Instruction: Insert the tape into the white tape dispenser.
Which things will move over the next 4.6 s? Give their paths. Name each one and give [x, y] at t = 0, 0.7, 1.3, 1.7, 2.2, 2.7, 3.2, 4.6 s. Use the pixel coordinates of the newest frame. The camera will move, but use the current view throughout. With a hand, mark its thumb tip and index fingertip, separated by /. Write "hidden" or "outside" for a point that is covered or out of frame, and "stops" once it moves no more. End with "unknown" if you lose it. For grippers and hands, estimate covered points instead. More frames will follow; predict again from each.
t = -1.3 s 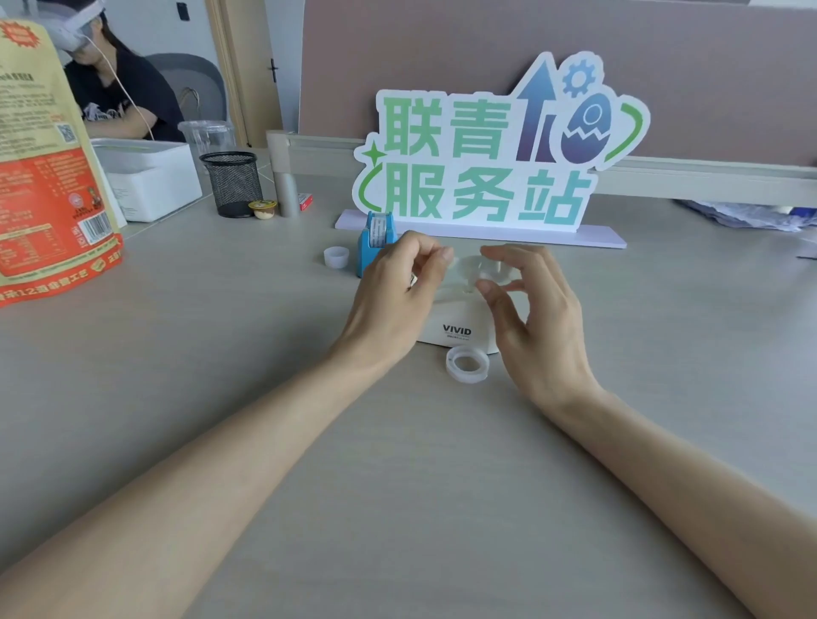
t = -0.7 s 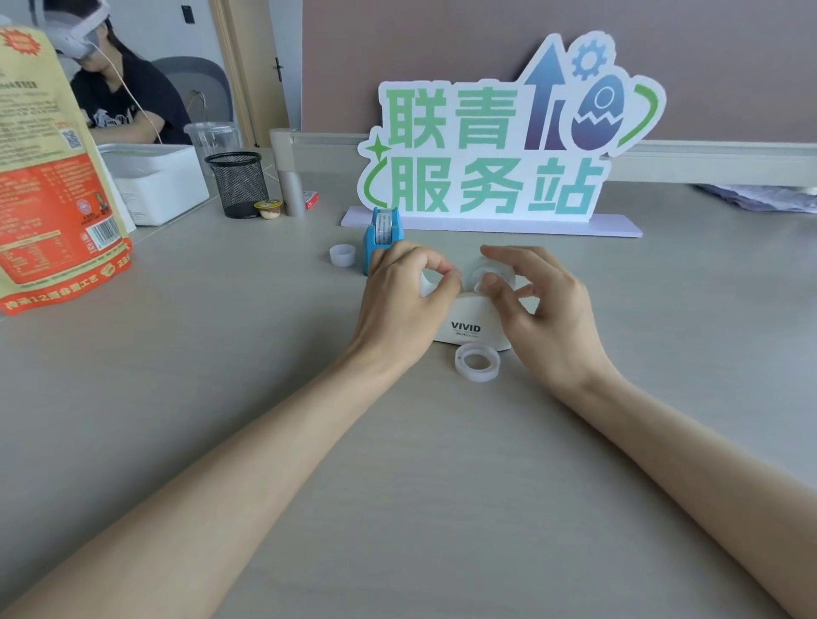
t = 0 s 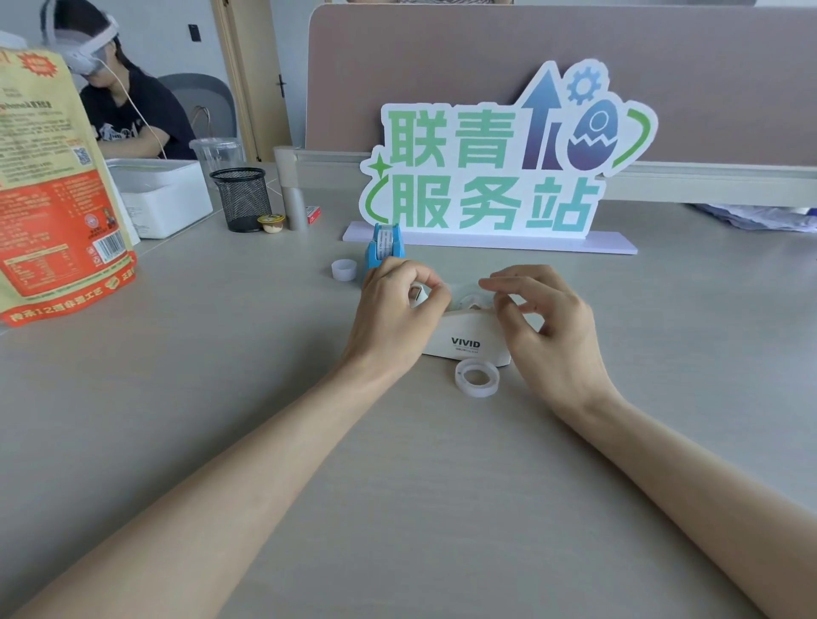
left hand: [443, 287]/[444, 292] [436, 283]/[441, 286] [386, 265]/[380, 269] [363, 270]/[360, 274] [369, 294]/[343, 319] [388, 310]/[362, 331] [376, 309]/[394, 294] [406, 283]/[409, 288]

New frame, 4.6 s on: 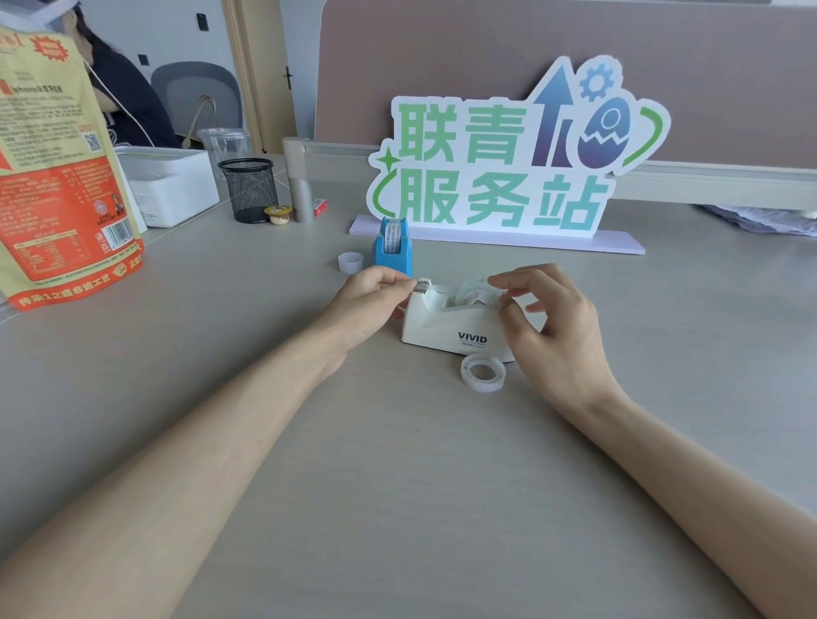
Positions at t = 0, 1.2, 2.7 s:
clear tape roll on a spindle: [476, 295] [476, 295] [470, 242]
white VIVID tape dispenser: [461, 325] [461, 324] [467, 265]
left hand: [414, 277]/[416, 282] [400, 320]/[413, 302] [457, 281]/[434, 291]
right hand: [513, 301]/[491, 288] [510, 299]/[493, 281] [484, 286]/[495, 295]

